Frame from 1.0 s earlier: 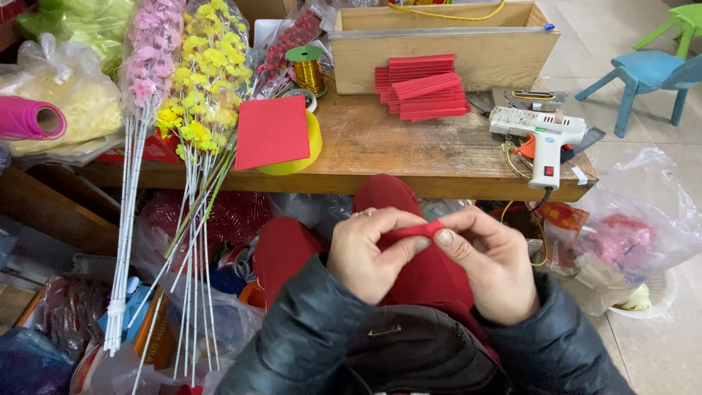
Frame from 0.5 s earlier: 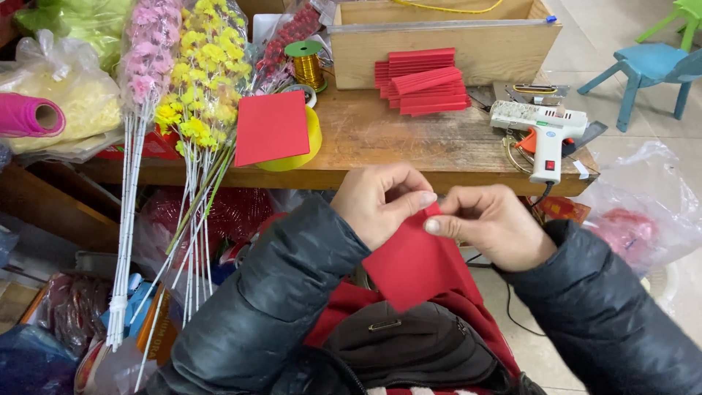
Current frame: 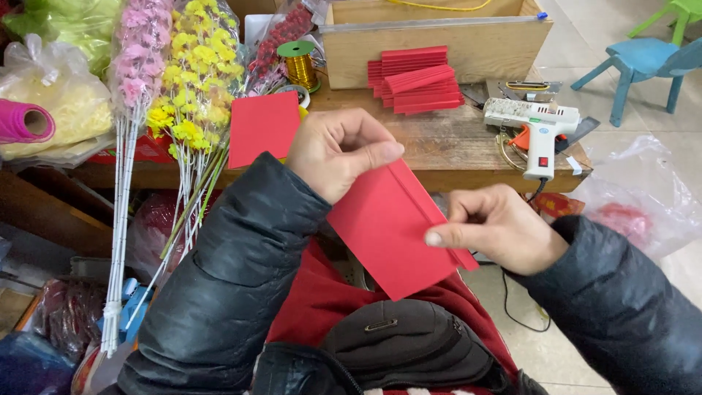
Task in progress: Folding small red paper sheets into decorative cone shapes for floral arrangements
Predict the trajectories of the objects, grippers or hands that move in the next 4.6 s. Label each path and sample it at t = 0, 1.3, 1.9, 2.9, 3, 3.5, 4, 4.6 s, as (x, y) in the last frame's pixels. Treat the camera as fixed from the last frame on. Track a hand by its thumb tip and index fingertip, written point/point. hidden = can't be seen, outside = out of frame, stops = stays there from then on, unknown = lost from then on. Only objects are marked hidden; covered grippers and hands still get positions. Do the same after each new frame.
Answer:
red paper sheet: (397, 225) (421, 196) (380, 158) (359, 193) (358, 197) (350, 210) (354, 221) (369, 209)
left hand: (406, 148)/(402, 144) (400, 201)/(399, 194) (386, 212)/(378, 202) (401, 229)/(397, 217) (403, 230)/(400, 222) (407, 236)/(403, 224) (411, 245)/(398, 218) (410, 248)/(390, 214)
right hand: (428, 237)/(451, 241) (441, 186)/(451, 163) (428, 223)/(446, 206) (426, 237)/(427, 216) (426, 239)/(427, 218) (432, 242)/(433, 224) (429, 246)/(430, 229) (429, 245)/(433, 230)

